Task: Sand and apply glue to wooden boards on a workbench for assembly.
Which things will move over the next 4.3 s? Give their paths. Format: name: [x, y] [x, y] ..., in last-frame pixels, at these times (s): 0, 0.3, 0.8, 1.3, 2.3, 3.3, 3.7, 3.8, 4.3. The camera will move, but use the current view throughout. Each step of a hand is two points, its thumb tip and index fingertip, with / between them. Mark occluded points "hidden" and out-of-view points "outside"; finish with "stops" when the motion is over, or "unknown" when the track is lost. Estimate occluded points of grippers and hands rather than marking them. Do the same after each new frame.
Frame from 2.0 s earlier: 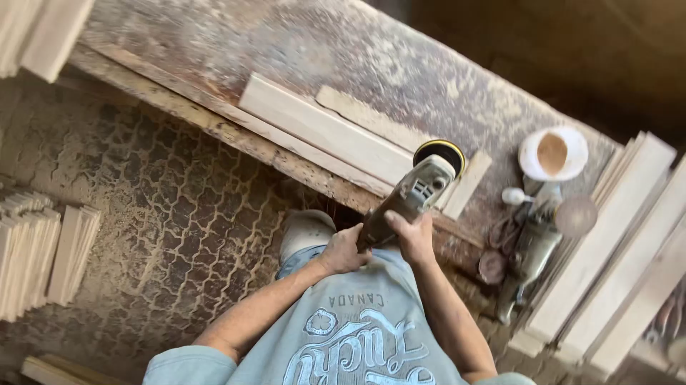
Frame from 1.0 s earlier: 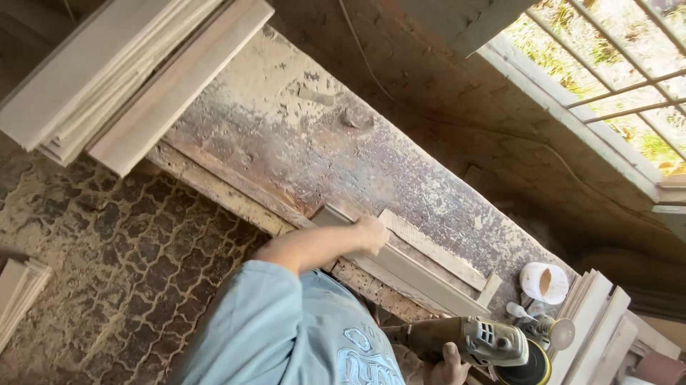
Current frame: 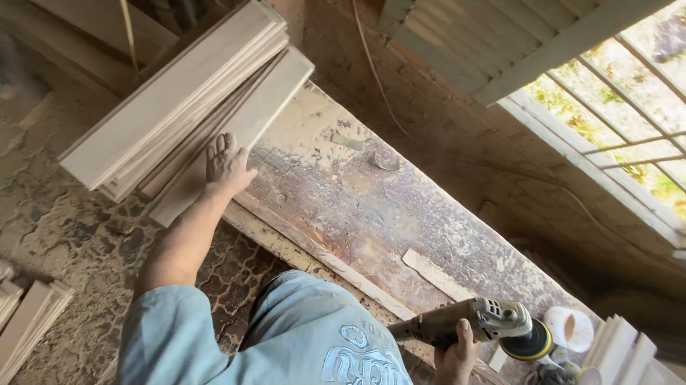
angle sander with yellow-rimmed pad: [469, 323] [464, 326] [412, 270] [348, 275] [351, 284] [376, 263] stops
pale wooden board: [238, 130] outside stops
pale wooden board: [613, 353] [613, 353] [613, 353] [613, 353] [613, 353] [613, 353] [613, 353] outside outside
left hand: [255, 168]/[243, 156] [225, 116]/[218, 113] [340, 301]/[336, 268] [281, 308]/[278, 302] [289, 318]/[295, 327] unknown
right hand: [463, 324]/[465, 306] [448, 330]/[441, 320] [401, 243]/[401, 246] [382, 327]/[374, 315] outside/[401, 384] outside outside outside outside

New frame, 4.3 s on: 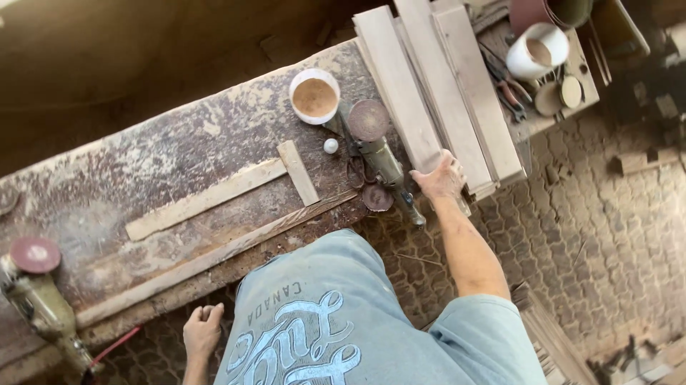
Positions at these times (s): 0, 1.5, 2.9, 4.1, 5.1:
angle sander with yellow-rimmed pad: [43, 305] [43, 305] [43, 305] outside outside
pale wooden board: [407, 98] [203, 227] [158, 258] stops
left hand: [217, 308]/[215, 321] [139, 296]/[134, 298] [85, 322]/[61, 331] outside outside
right hand: [414, 172]/[443, 154] [270, 222]/[272, 188] [247, 263]/[237, 236] outside/[105, 360] outside

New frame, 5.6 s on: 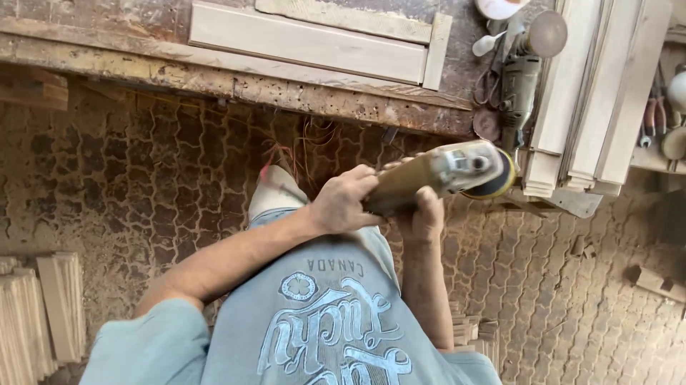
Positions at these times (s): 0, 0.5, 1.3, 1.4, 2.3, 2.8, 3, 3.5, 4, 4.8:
angle sander with yellow-rimmed pad: [423, 179] [242, 142] [188, 111] [180, 106] [152, 25] [204, 89] stops
small white glue bottle: [485, 46] [485, 46] [485, 46] [485, 46] [485, 46] [485, 46] [495, 56] [394, 71] [319, 98] [313, 109]
left hand: [390, 219]/[379, 185] [282, 173]/[252, 148] [196, 125]/[203, 120] [191, 128]/[203, 115] [185, 67]/[154, 57] [258, 44]/[235, 22] [383, 58]/[379, 31] [406, 80]/[399, 82] [327, 102]/[326, 111] [325, 105]/[321, 117]
right hand: [413, 184]/[414, 156] [251, 180]/[257, 142] [242, 184]/[245, 150] [250, 179]/[254, 160] [199, 130]/[212, 119] [480, 61]/[511, 60] [481, 65]/[486, 64] [514, 21]/[514, 14] [544, 9]/[537, 6] [345, 82]/[347, 80]

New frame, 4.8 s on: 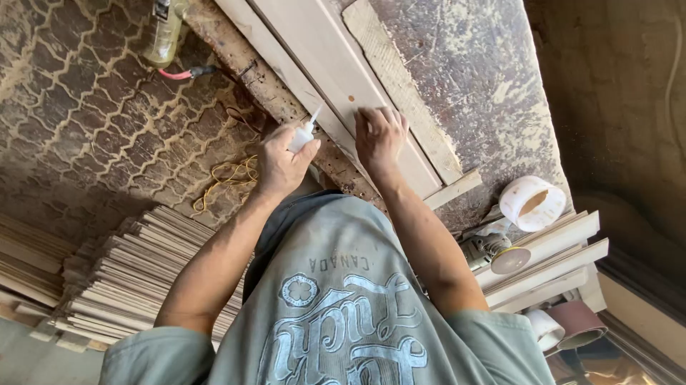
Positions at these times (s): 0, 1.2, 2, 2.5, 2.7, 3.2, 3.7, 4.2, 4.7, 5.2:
angle sander with yellow-rimmed pad: [168, 24] [168, 24] [168, 24] [168, 24] [168, 24] [168, 24] [168, 24] [168, 24] [168, 24] outside
small white glue bottle: [301, 137] [279, 126] [331, 119] [370, 151] [369, 147] [259, 18] [317, 78] [401, 164] [482, 212] [484, 212]
left hand: [318, 139]/[303, 141] [302, 132]/[289, 124] [337, 126]/[324, 133] [366, 158]/[358, 157] [363, 154]/[356, 153] [280, 27]/[267, 38] [326, 99]/[321, 86] [318, 141]/[326, 118] [276, 116]/[271, 93] outside
right hand: [357, 113]/[360, 113] [291, 136]/[299, 89] [452, 185]/[451, 190] [429, 184]/[427, 191] [421, 181]/[433, 176] [386, 173]/[411, 147] [341, 162]/[365, 142] [371, 153]/[389, 153] [457, 192]/[474, 204] [417, 208]/[425, 209]

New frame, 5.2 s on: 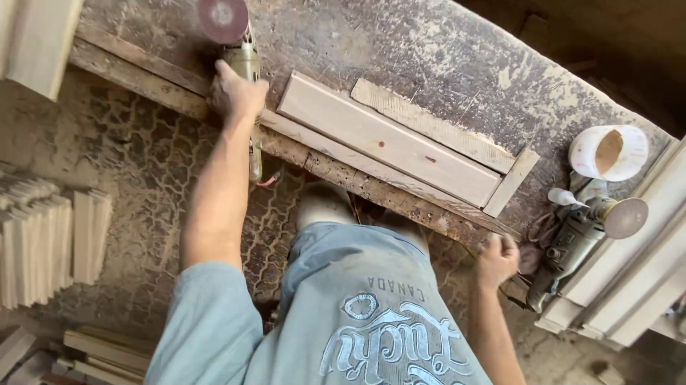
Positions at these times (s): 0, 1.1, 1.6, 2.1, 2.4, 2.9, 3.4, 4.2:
angle sander with yellow-rimmed pad: [244, 77] [301, 223] [240, 197] [256, 146] [267, 140] [367, 190] [346, 183] [289, 147]
left hand: [259, 86]/[232, 66] [308, 249]/[309, 205] [242, 210]/[251, 176] [278, 171]/[249, 140] [281, 163]/[256, 137] [352, 213]/[344, 186] [336, 208]/[324, 183] [291, 178]/[274, 152]
right hand: [492, 232]/[504, 230] [295, 246]/[322, 180] [289, 257]/[300, 222] [347, 238]/[356, 203] [417, 231]/[447, 207] [415, 233]/[446, 212] [420, 233]/[452, 213] [424, 233]/[459, 213]

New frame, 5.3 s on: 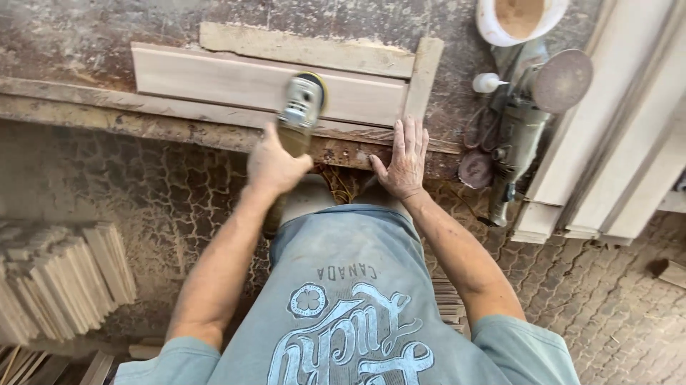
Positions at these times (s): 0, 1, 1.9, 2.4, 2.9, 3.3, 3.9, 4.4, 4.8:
angle sander with yellow-rimmed pad: [296, 128] [127, 130] [313, 142] [139, 139] [346, 156] [194, 156] outside [51, 379] [92, 377]
pale wooden board: [270, 86] [263, 92] [262, 82] [261, 82] [239, 74] [239, 74] [258, 59] [290, 77] [184, 46]
left hand: [305, 158]/[280, 132] [159, 154]/[129, 137] [310, 174]/[294, 145] [168, 159]/[135, 141] [341, 187]/[327, 157] [221, 188]/[194, 154] [24, 359]/outside [59, 377]/[41, 370] [93, 375]/[89, 375]
right hand: [369, 155]/[398, 122] [398, 96]/[400, 86] [403, 93]/[416, 84] [407, 90]/[420, 83] [415, 61]/[423, 55] [274, 223]/[261, 192] [178, 93]/[157, 32] [193, 85]/[226, 77] [104, 52]/[133, 46]

